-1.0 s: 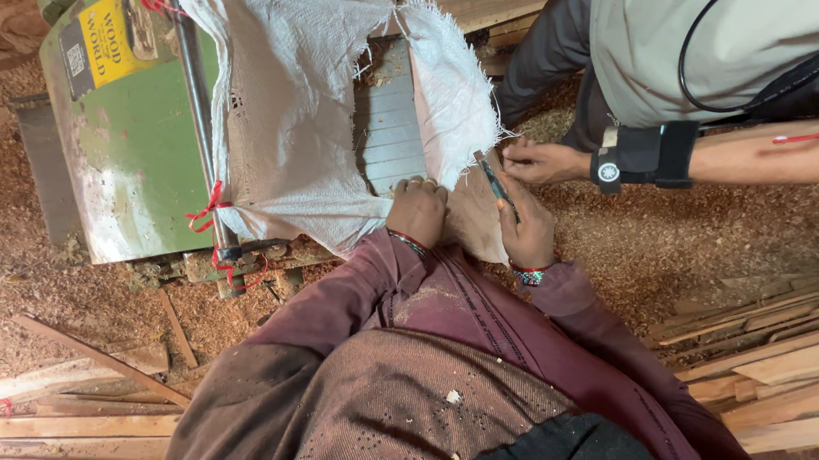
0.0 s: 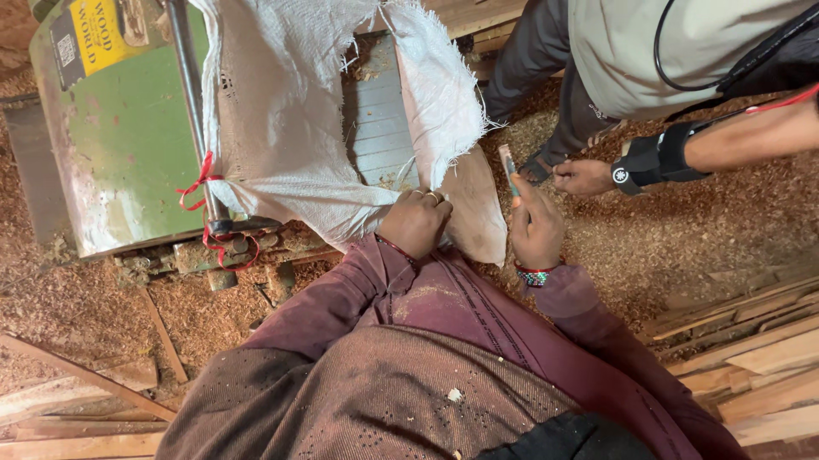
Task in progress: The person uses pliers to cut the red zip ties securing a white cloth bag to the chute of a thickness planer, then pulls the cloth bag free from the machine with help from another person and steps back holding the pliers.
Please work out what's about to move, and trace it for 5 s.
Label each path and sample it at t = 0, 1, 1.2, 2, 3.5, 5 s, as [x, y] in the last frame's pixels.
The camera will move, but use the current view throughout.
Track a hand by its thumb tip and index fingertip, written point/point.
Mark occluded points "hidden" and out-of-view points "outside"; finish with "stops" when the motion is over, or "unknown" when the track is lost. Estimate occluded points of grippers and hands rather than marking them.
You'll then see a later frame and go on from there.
white woven cloth bag: [320, 121] [320, 119] [321, 118] [325, 119] [309, 159] [382, 197]
teal utility knife: [511, 174] [513, 183] [512, 181] [520, 177] [516, 130] [288, 357]
left hand: [443, 217]/[442, 213] [447, 218]/[444, 208] [449, 200]/[443, 190] [465, 197]/[462, 167] [472, 270]/[455, 264] [358, 374]/[357, 368]
right hand: [520, 202]/[516, 178] [521, 219]/[507, 202] [521, 214]/[507, 199] [528, 213]/[515, 198] [506, 133]/[514, 137] [312, 374]/[298, 369]

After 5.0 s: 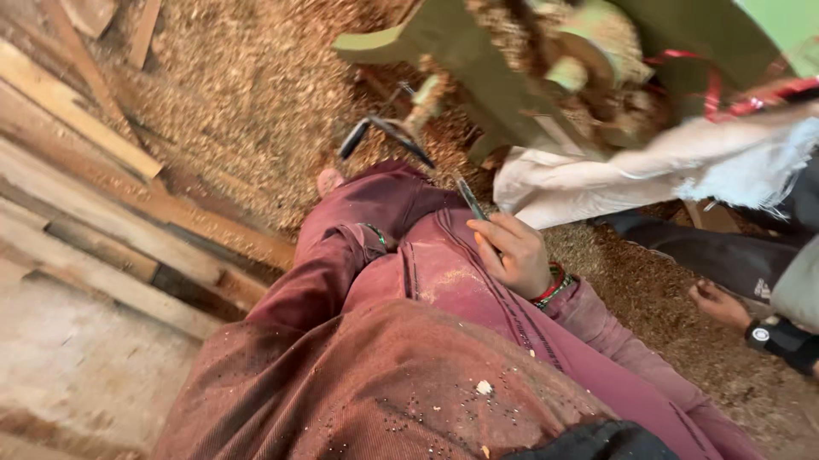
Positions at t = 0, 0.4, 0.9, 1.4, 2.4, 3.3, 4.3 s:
teal utility knife: [472, 203] [430, 193] hidden hidden hidden outside outside
left hand: [418, 249]/[409, 242] [377, 269]/[373, 259] [264, 165]/[251, 149] [375, 197]/[380, 190] [143, 122]/[145, 134] outside outside
right hand: [480, 236]/[475, 221] [438, 232]/[433, 220] [575, 226]/[566, 240] [483, 238]/[484, 253] [285, 77]/[315, 94] outside outside

